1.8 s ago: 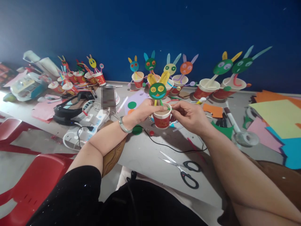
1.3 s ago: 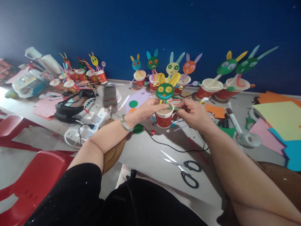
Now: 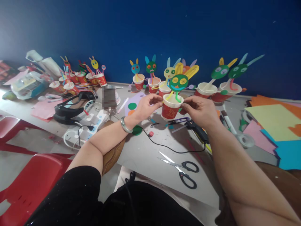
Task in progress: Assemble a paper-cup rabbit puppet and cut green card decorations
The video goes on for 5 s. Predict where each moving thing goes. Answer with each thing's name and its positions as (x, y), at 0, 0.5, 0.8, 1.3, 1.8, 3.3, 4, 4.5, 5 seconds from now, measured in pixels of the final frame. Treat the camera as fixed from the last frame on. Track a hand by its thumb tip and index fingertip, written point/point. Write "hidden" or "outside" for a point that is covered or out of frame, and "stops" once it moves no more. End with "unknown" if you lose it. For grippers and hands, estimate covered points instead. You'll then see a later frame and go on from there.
red paper-cup rabbit puppet with green face and large yellow ears: (172, 103) (174, 101) (175, 101) (176, 104) (173, 103) (173, 105) (172, 108) stops
left hand: (164, 103)/(162, 99) (164, 101)/(163, 99) (165, 102)/(164, 101) (166, 107)/(168, 107) (164, 101)/(163, 100) (165, 105)/(166, 103) (165, 111)/(165, 109) (165, 115)/(167, 111) (164, 104)/(166, 108)
right hand: (175, 104)/(180, 104) (175, 101)/(183, 102) (174, 100)/(185, 100) (175, 99)/(183, 100) (173, 100)/(182, 103) (175, 100)/(179, 103) stops

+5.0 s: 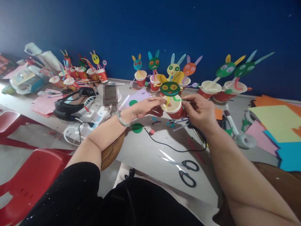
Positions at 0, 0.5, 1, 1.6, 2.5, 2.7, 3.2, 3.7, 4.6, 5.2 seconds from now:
red paper-cup rabbit puppet with green face and large yellow ears: (172, 106) (170, 106) (170, 107) (169, 106) (170, 106) (170, 106) (169, 106) (169, 107) (171, 104) (178, 97)
left hand: (167, 102)/(168, 106) (169, 100)/(168, 105) (168, 102)/(166, 105) (168, 103)/(165, 105) (169, 100)/(165, 105) (167, 97)/(166, 104) (167, 98)/(163, 103) (169, 100)/(161, 105) (167, 95)/(166, 95) (168, 100)/(163, 98)
right hand: (176, 102)/(180, 100) (176, 102)/(178, 102) (177, 103)/(177, 103) (177, 103)/(177, 104) (177, 103)/(177, 103) (177, 103)/(178, 103) (176, 103)/(177, 104) (176, 104)/(177, 104) (177, 102)/(178, 103) (187, 96)/(187, 97)

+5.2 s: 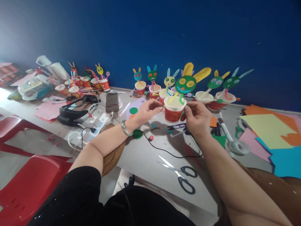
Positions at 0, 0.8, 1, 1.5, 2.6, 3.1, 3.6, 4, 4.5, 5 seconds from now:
left hand: (165, 108)/(161, 106) (165, 109)/(161, 108) (163, 109)/(161, 108) (162, 108)/(159, 109) (162, 108)/(159, 107) (162, 107)/(160, 107) (161, 107)/(158, 108) (160, 108)/(159, 108) stops
right hand: (182, 105)/(182, 106) (179, 106)/(180, 107) (178, 106)/(180, 107) (177, 106)/(180, 108) (177, 107)/(179, 108) stops

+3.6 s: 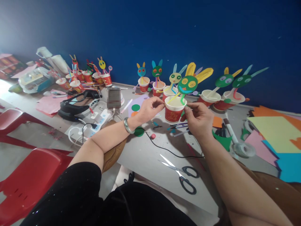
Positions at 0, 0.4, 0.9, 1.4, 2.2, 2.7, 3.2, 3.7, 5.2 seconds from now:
right hand: (181, 106)/(183, 107) (180, 106)/(183, 107) (181, 107)/(183, 108) (180, 107)/(183, 108) (179, 107)/(183, 108) (178, 107)/(183, 108) (178, 107)/(182, 109) (175, 108)/(180, 110) (179, 107)/(184, 106)

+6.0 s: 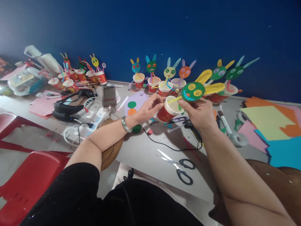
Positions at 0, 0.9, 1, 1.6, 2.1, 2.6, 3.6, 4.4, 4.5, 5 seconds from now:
left hand: (167, 102)/(160, 104) (166, 102)/(170, 104) (167, 101)/(171, 104) (172, 109)/(177, 109) (172, 109)/(162, 106) (168, 104)/(163, 108) (167, 108)/(160, 109) (169, 110)/(163, 114) (168, 110)/(164, 114) (167, 107)/(162, 111)
right hand: (174, 101)/(178, 101) (171, 103)/(173, 102) (171, 103)/(173, 101) (171, 105)/(173, 103) (168, 104)/(169, 103) (171, 102)/(172, 101) (169, 104)/(171, 103) stops

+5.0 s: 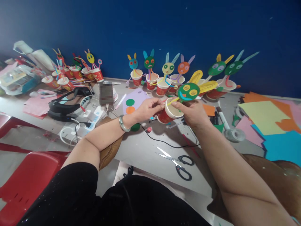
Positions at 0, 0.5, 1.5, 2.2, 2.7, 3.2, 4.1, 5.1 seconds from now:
red paper-cup rabbit puppet with green face and large yellow ears: (173, 109) (172, 111) (173, 114) (188, 105) (179, 102) (182, 107) (188, 112) (188, 116)
left hand: (166, 105)/(161, 109) (165, 109)/(161, 111) (175, 112)/(162, 113) (189, 94)/(178, 104) (170, 92)/(167, 102) (174, 94)/(169, 105) (196, 117)/(190, 108) (195, 129)/(194, 115)

